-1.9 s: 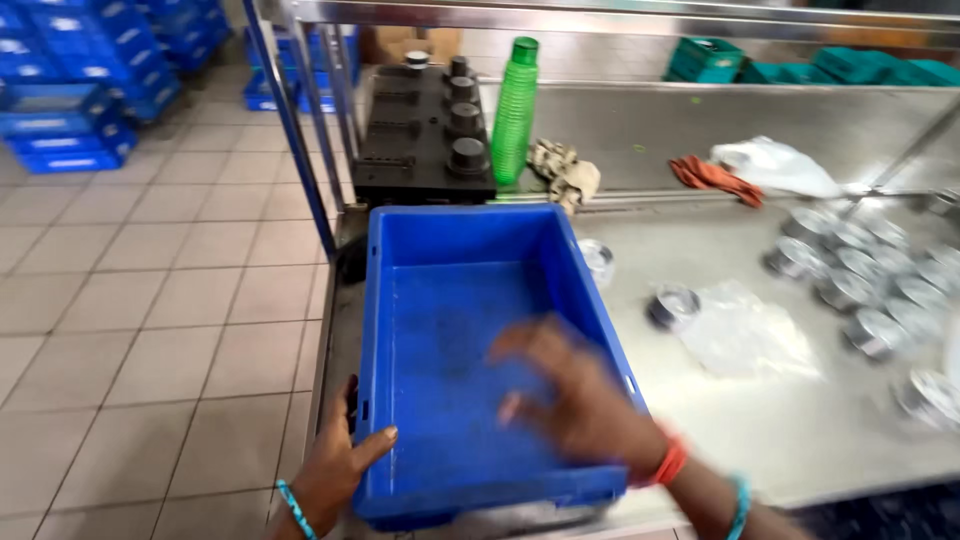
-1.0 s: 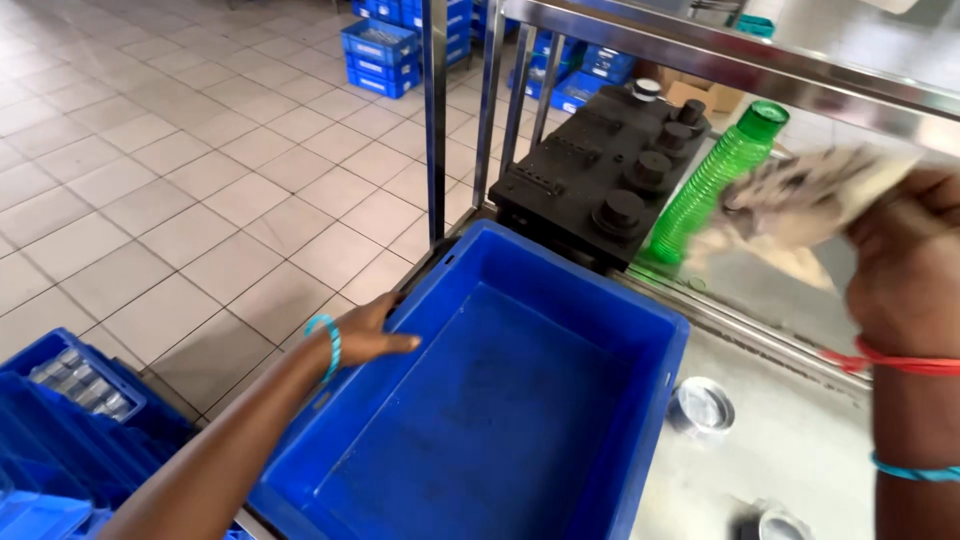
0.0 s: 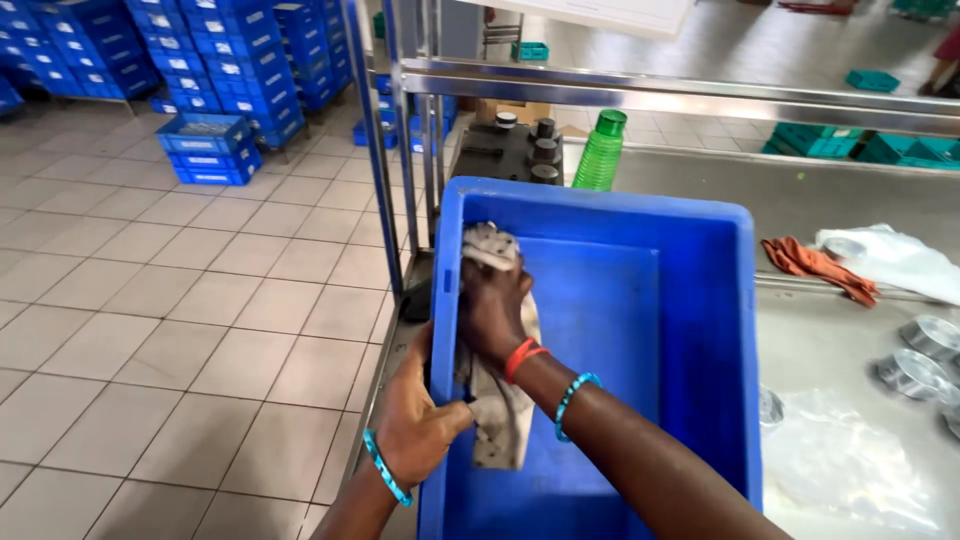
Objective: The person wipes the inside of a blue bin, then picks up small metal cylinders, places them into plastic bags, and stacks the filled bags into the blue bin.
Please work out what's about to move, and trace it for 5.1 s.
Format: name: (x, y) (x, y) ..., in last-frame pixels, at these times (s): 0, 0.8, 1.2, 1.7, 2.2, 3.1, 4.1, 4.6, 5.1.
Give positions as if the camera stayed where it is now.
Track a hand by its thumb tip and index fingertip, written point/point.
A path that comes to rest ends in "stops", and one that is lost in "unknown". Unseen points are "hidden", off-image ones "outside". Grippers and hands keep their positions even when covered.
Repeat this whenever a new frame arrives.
blue plastic bin: (597, 368) (568, 355) (562, 365) (573, 378) (580, 381) (584, 383) (634, 334) (696, 360) (605, 349)
stained beige cloth: (498, 353) (492, 302) (589, 339) (479, 505) (488, 506) (602, 487) (576, 450) outside hidden
left hand: (463, 404)/(446, 315) (442, 413)/(406, 330) (444, 413)/(409, 330) (444, 424)/(406, 342) (434, 433)/(396, 350) (432, 440)/(400, 358) (497, 464)/(460, 346) (491, 426)/(461, 325) (484, 419)/(453, 341)
right hand: (472, 289)/(476, 254) (502, 282)/(496, 262) (626, 304)/(621, 273) (494, 528)/(487, 488) (504, 525)/(504, 512) (600, 514)/(589, 499) (611, 496)/(590, 452) (624, 527)/(604, 503) unknown

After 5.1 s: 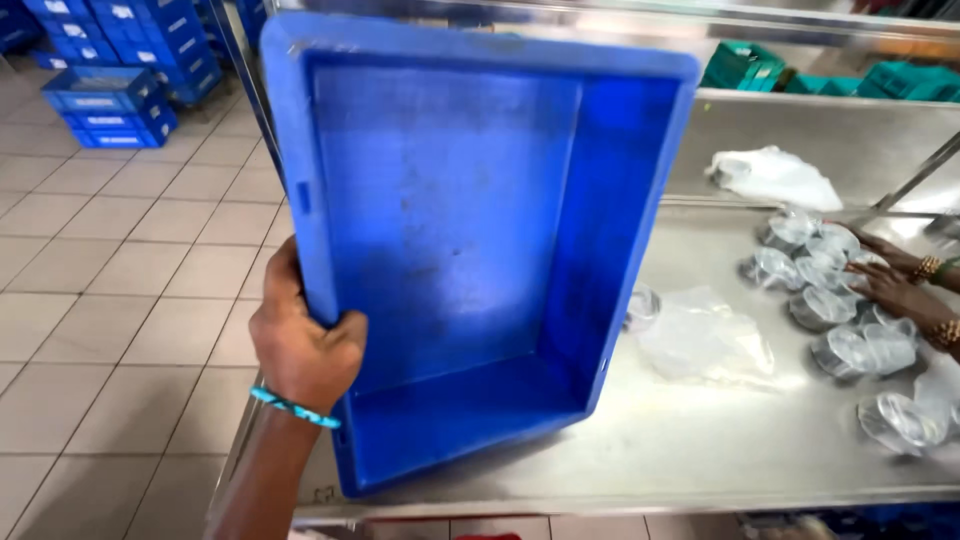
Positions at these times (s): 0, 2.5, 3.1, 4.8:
blue plastic bin: (465, 247) (480, 296) stops
stack of bagged metal cylinders: hidden (938, 416) (957, 355) (883, 387)
left hand: (339, 307)/(297, 234) (499, 312)/(505, 294) (861, 397)/(869, 343) (849, 413)/(833, 370)

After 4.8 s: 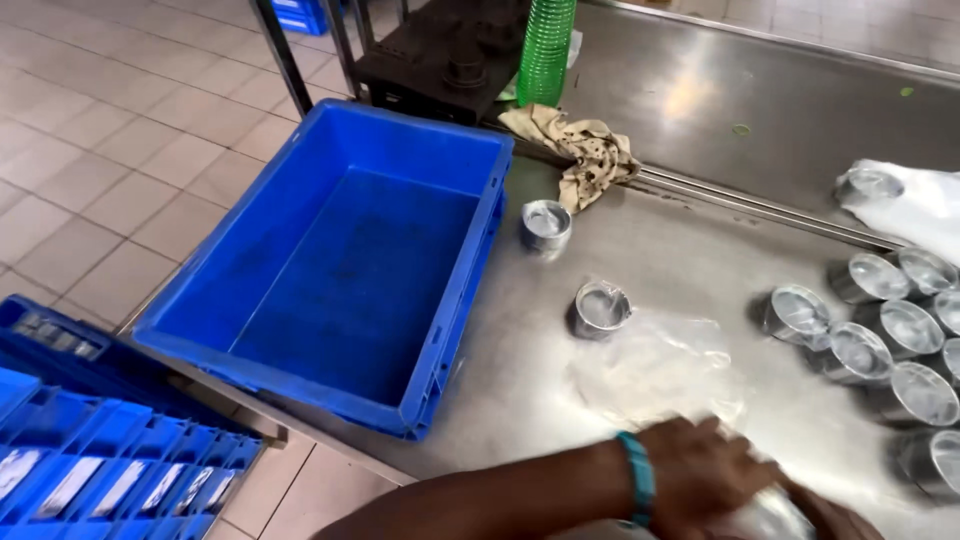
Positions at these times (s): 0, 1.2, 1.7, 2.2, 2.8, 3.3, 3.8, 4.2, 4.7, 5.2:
stack of bagged metal cylinders: (768, 515) (356, 347) hidden hidden hidden hidden (354, 347) stops
stack of bagged metal cylinders: hidden hidden outside outside outside (875, 527) (746, 407) (296, 227) (387, 297) hidden
bagged metal cylinder: (545, 226) (545, 226) (545, 226) (545, 226) (545, 226) (545, 226) (545, 226) (545, 226) (542, 222) (689, 277)
left hand: (743, 527)/(769, 469) (359, 357)/(388, 313) (629, 342)/(681, 259) (805, 358)/(844, 324) (876, 407)/(907, 366) (781, 527)/(845, 476) (695, 442)/(782, 363) (350, 291)/(383, 237) (394, 324)/(406, 274) unknown

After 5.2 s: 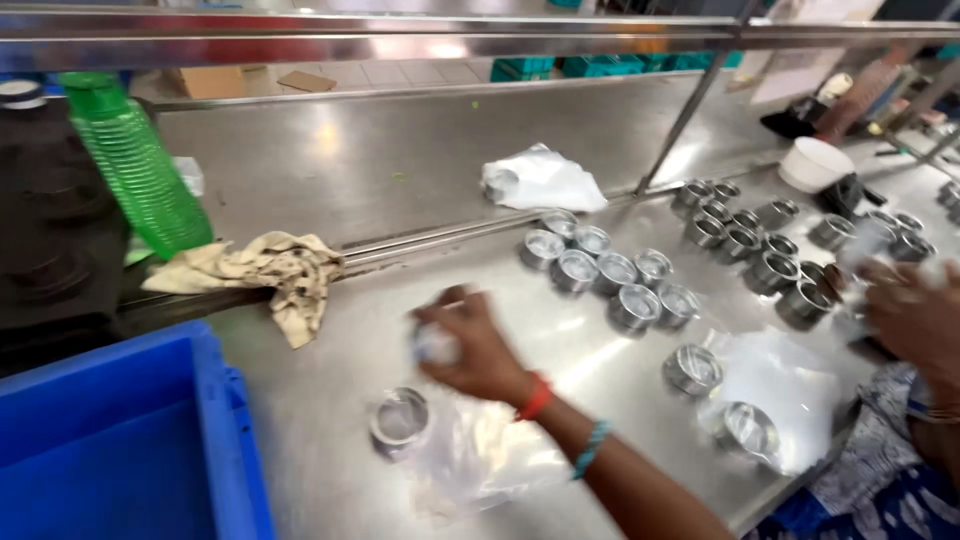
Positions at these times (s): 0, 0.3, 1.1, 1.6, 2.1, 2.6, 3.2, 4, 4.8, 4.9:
bagged metal cylinder: (435, 343) (582, 400) hidden hidden hidden hidden hidden hidden hidden hidden
stack of bagged metal cylinders: hidden hidden (631, 265) (611, 308) (611, 402) (549, 394) outside hidden hidden hidden
pile of clear plastic bags: (487, 442) (487, 442) (487, 442) (487, 442) (487, 442) (487, 442) (487, 442) (468, 434) (498, 459) (493, 454)
metal cylinder in loose plastic: (399, 420) (399, 420) (399, 420) (399, 420) (399, 420) (399, 420) (403, 422) (409, 426) stops
right hand: (423, 372)/(413, 324) (588, 405)/(580, 360) (627, 285)/(637, 247) (624, 320)/(605, 289) (618, 420)/(615, 373) unknown

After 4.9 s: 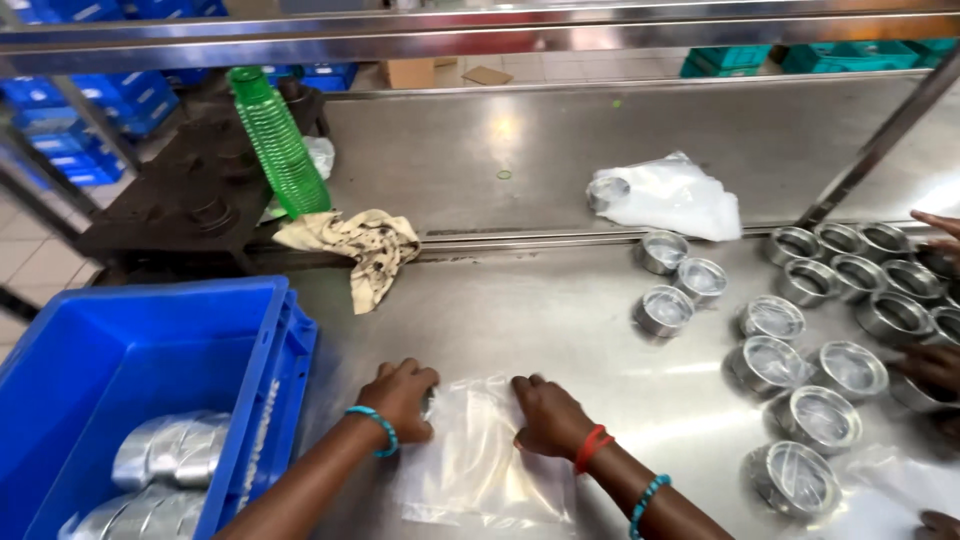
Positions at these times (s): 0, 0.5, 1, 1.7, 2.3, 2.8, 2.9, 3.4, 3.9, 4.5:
pile of clear plastic bags: (483, 453) (417, 376) (449, 388) stops
stack of bagged metal cylinders: hidden hidden hidden (765, 315) (736, 351) (614, 474) (616, 506) (594, 523) (110, 363) (217, 384)
left hand: (424, 431)/(434, 380) (363, 394)/(367, 355) (421, 401)/(422, 360) (681, 316)/(690, 269) (645, 315)/(668, 289) (589, 501)/(587, 437) (585, 531)/(593, 454) outside/(595, 439) (140, 407)/(133, 285) (225, 393)/(240, 327)
right hand: (524, 441)/(516, 380) (456, 376)/(450, 363) (591, 346)/(616, 306) (748, 339)/(776, 297) (735, 373)/(735, 336) (619, 525)/(641, 443) outside/(638, 469) (592, 539)/(593, 434) (175, 388)/(122, 303) (247, 386)/(230, 363)

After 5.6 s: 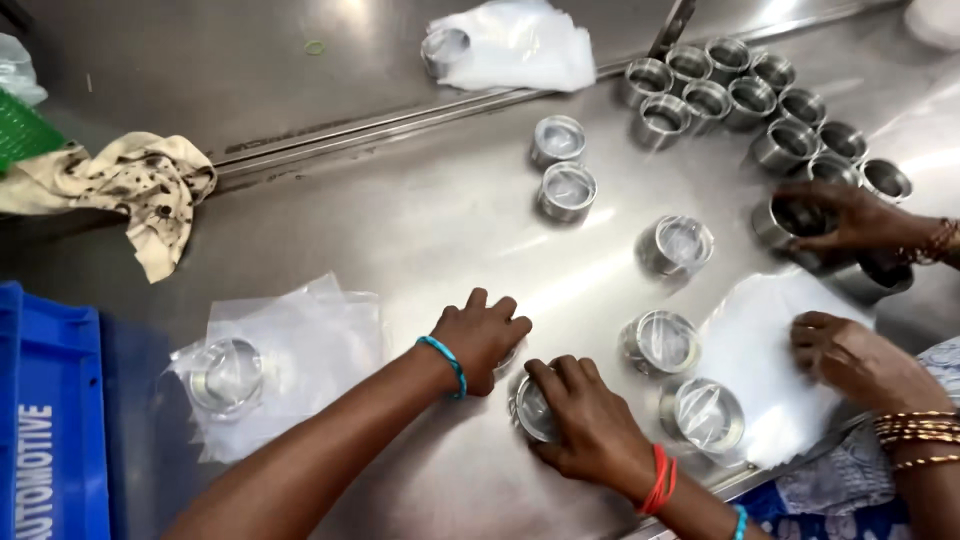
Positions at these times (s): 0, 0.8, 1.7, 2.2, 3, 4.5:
stack of bagged metal cylinders: (534, 405) (642, 257) (514, 404) outside outside hidden
bagged metal cylinder: (703, 414) (703, 414) hidden hidden hidden (598, 346)
left hand: (478, 388)/(523, 329) (578, 256)/(586, 211) (482, 490)/(487, 392) outside outside unknown
right hand: (535, 447)/(535, 358) (631, 281)/(652, 226) (544, 410)/(525, 331) outside outside (605, 369)/(602, 301)

